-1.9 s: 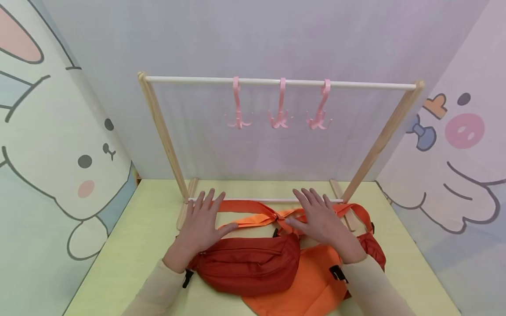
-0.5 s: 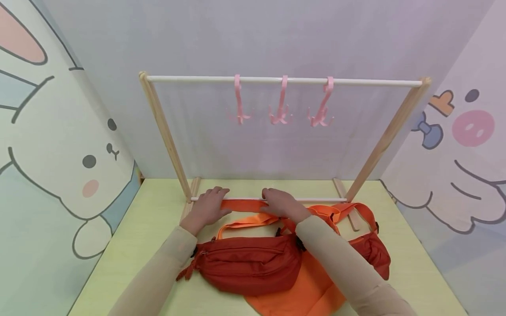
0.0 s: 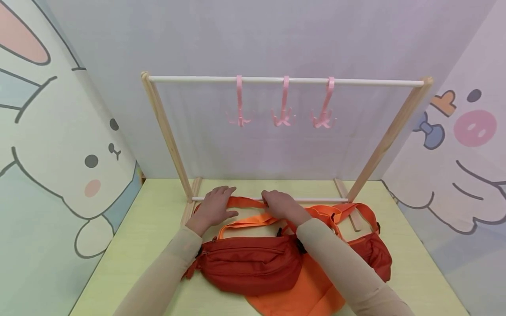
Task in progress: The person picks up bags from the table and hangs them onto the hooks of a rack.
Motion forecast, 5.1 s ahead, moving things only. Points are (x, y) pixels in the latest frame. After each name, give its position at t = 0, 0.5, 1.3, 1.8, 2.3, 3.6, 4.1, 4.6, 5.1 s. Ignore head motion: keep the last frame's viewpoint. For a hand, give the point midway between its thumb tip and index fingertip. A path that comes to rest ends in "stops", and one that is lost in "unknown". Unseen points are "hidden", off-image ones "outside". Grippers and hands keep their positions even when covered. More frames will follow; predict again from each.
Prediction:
dark red rounded waist bag: (251, 264) (251, 265) (249, 266) (246, 270) (248, 260) (247, 201) (254, 197) (253, 209) (251, 209)
left hand: (235, 202) (245, 197) (237, 185) (234, 187) (228, 179) (219, 101) (226, 107) (232, 114) (230, 124)
right hand: (266, 210) (263, 201) (252, 186) (249, 182) (259, 172) (256, 113) (260, 115) (262, 120) (262, 125)

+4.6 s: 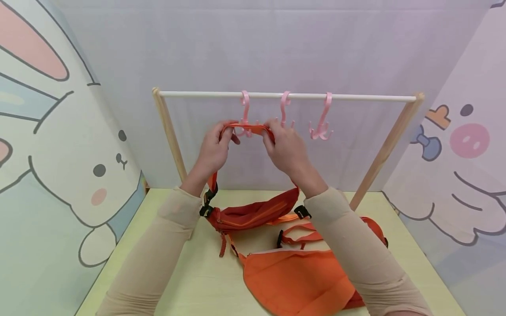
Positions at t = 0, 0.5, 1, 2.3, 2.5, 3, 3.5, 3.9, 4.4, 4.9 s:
left hand: (235, 125) (234, 135) (221, 145) (215, 158) (214, 159) (214, 164) (227, 181) (253, 207) (274, 235) (273, 241)
right hand: (263, 131) (264, 135) (259, 148) (267, 151) (271, 154) (283, 162) (295, 181) (298, 202) (291, 218) (288, 228)

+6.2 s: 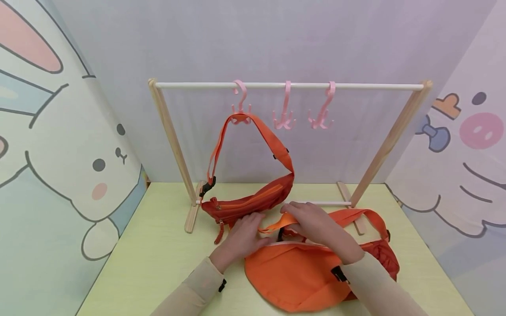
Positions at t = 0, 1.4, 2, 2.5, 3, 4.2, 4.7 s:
orange waist bag with white zipper: (298, 276) (291, 286) (285, 284) (280, 259) (277, 232) (275, 216) (273, 217)
left hand: (270, 230) (266, 197) (258, 186) (256, 173) (257, 149) (257, 119) (257, 131)
right hand: (286, 225) (279, 200) (294, 182) (304, 171) (310, 144) (310, 115) (308, 124)

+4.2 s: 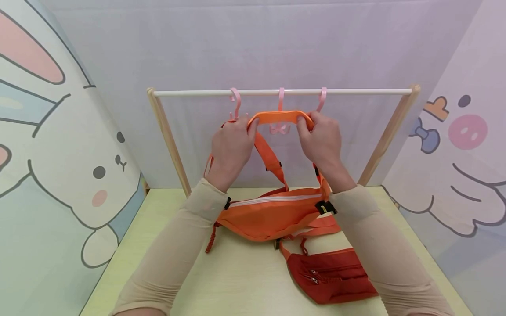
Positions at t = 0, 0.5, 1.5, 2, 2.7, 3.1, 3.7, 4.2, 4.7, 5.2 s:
left hand: (252, 124) (253, 135) (253, 160) (249, 174) (246, 177) (246, 179) (244, 184) (246, 189) (260, 203) (280, 223)
right hand: (303, 120) (302, 128) (297, 140) (295, 155) (296, 155) (300, 159) (315, 171) (324, 185) (325, 201) (325, 222)

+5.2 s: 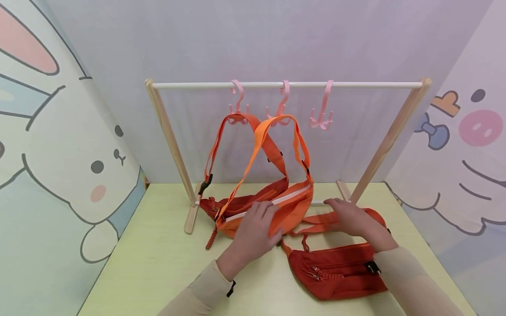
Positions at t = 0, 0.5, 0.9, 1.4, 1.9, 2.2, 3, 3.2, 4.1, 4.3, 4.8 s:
dark red waist bag with zipper pulls: (341, 272) (341, 272) (341, 272) (341, 272) (341, 272) (341, 272) (340, 273) (338, 274) (327, 278) (324, 277) (315, 274)
left hand: (282, 221) (290, 230) (292, 234) (289, 234) (287, 233) (286, 232) (297, 234) (309, 232) (297, 233) (293, 231) (278, 223)
right hand: (328, 219) (319, 228) (315, 228) (315, 228) (317, 235) (320, 244) (329, 243) (325, 242) (310, 234) (313, 230) (325, 211)

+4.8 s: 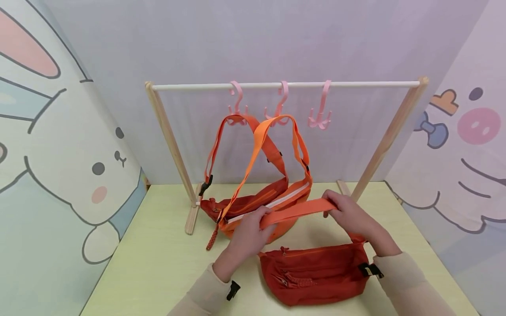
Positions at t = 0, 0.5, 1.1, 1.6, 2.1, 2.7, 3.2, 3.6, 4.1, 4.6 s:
dark red waist bag with zipper pulls: (315, 273) (308, 265) (306, 264) (306, 241) (313, 224) (320, 203) (319, 198) (319, 198) (318, 201) (315, 202)
left hand: (277, 223) (280, 201) (302, 185) (307, 184) (306, 160) (301, 120) (302, 114) (302, 115) (301, 125) (306, 132)
right hand: (324, 210) (322, 198) (323, 188) (337, 184) (344, 156) (351, 116) (348, 111) (347, 113) (344, 119) (342, 124)

